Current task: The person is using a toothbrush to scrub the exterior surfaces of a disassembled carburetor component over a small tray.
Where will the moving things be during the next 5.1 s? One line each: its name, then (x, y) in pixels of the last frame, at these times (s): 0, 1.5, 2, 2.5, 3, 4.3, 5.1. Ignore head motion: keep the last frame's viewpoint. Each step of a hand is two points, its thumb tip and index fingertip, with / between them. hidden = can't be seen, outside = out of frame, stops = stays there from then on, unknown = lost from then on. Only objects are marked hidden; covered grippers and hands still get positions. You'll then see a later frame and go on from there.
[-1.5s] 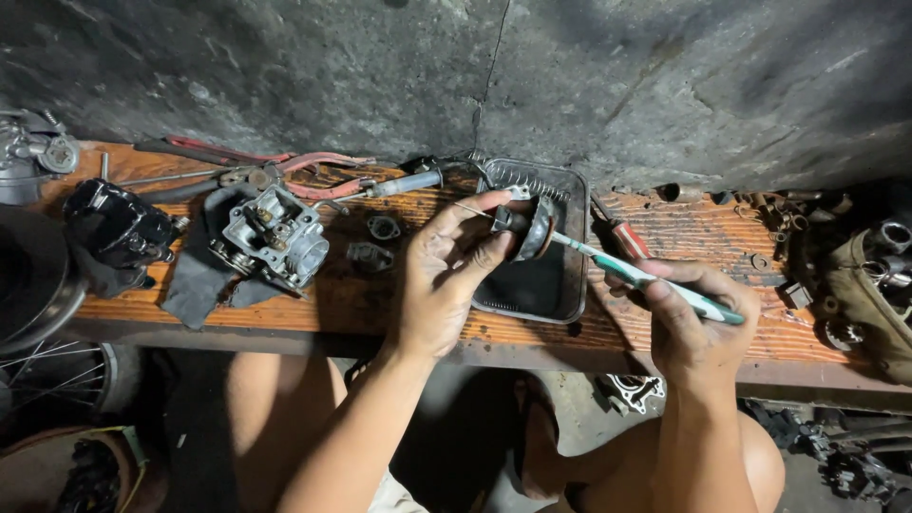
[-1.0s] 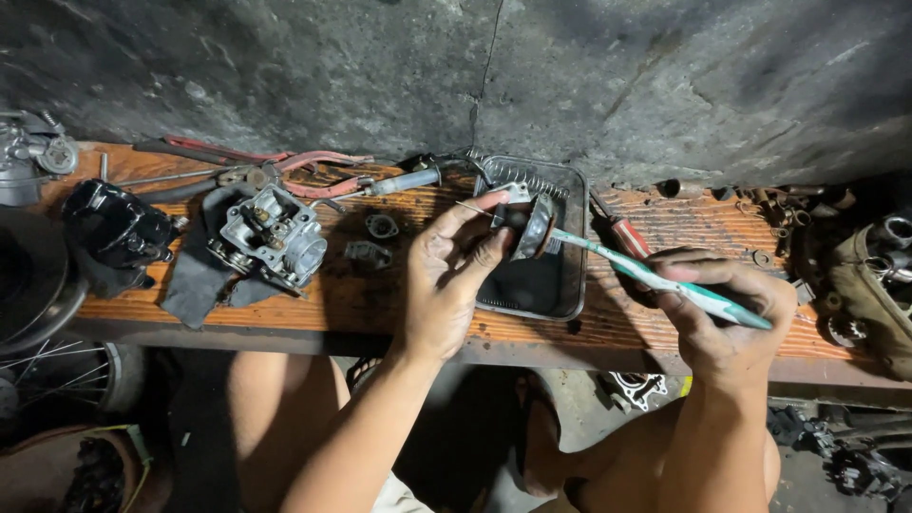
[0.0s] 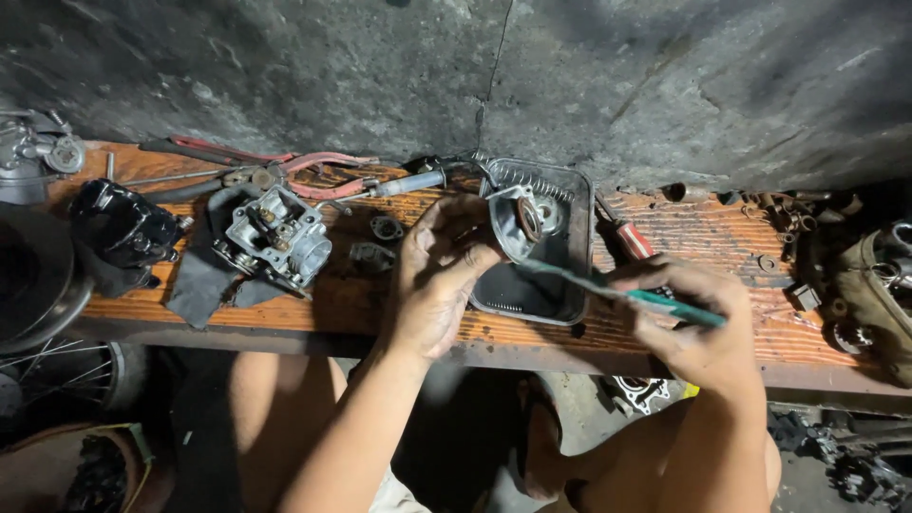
green and white toothbrush: (610, 292) (629, 256) (623, 271) (649, 281) (639, 278) (640, 288) (671, 271)
black carburetor slide with diaphragm and needle: (506, 222) (525, 248) (537, 286) (553, 281) (548, 254) (515, 246) (512, 247)
left hand: (494, 251)/(479, 202) (527, 277)/(517, 230) (530, 306)/(540, 273) (546, 291)/(549, 265) (550, 281)/(528, 245) (511, 253)/(508, 242) (489, 240)/(531, 266)
right hand: (638, 312)/(619, 292) (681, 284)/(619, 263) (640, 257)/(598, 204) (585, 267)/(589, 248) (583, 244)/(602, 240) (684, 254)/(635, 229) (749, 272)/(684, 270)

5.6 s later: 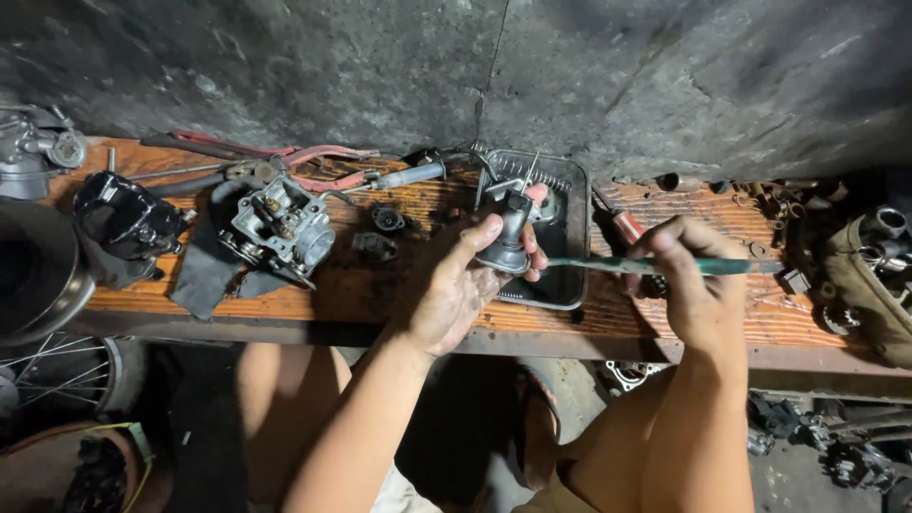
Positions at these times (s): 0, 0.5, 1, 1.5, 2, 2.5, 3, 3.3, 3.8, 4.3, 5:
green and white toothbrush: (641, 266) (665, 248) (662, 246) (647, 242) (644, 243) (617, 274) (642, 260) (613, 257) (618, 261) (624, 262) (664, 261)
black carburetor slide with diaphragm and needle: (510, 231) (518, 222) (524, 229) (527, 229) (524, 226) (512, 219) (519, 221) (528, 227) (527, 227) (530, 225) (519, 211)
left hand: (495, 223)/(533, 243) (525, 255)/(539, 214) (537, 259)/(533, 207) (525, 249)/(536, 199) (506, 235)/(529, 226) (523, 256)/(505, 193) (529, 259)/(513, 199) (538, 261)/(531, 214) (537, 261)/(529, 215) (543, 264)/(532, 200) (523, 247)/(515, 183)
right hand: (655, 234)/(641, 262) (715, 228)/(685, 236) (730, 247)/(692, 247) (704, 243)/(669, 244) (700, 246)/(674, 254) (630, 249)/(600, 262) (706, 253)/(684, 269) (677, 263)/(638, 257) (679, 266)/(647, 260) (683, 262)/(643, 256) (722, 243)/(708, 267)

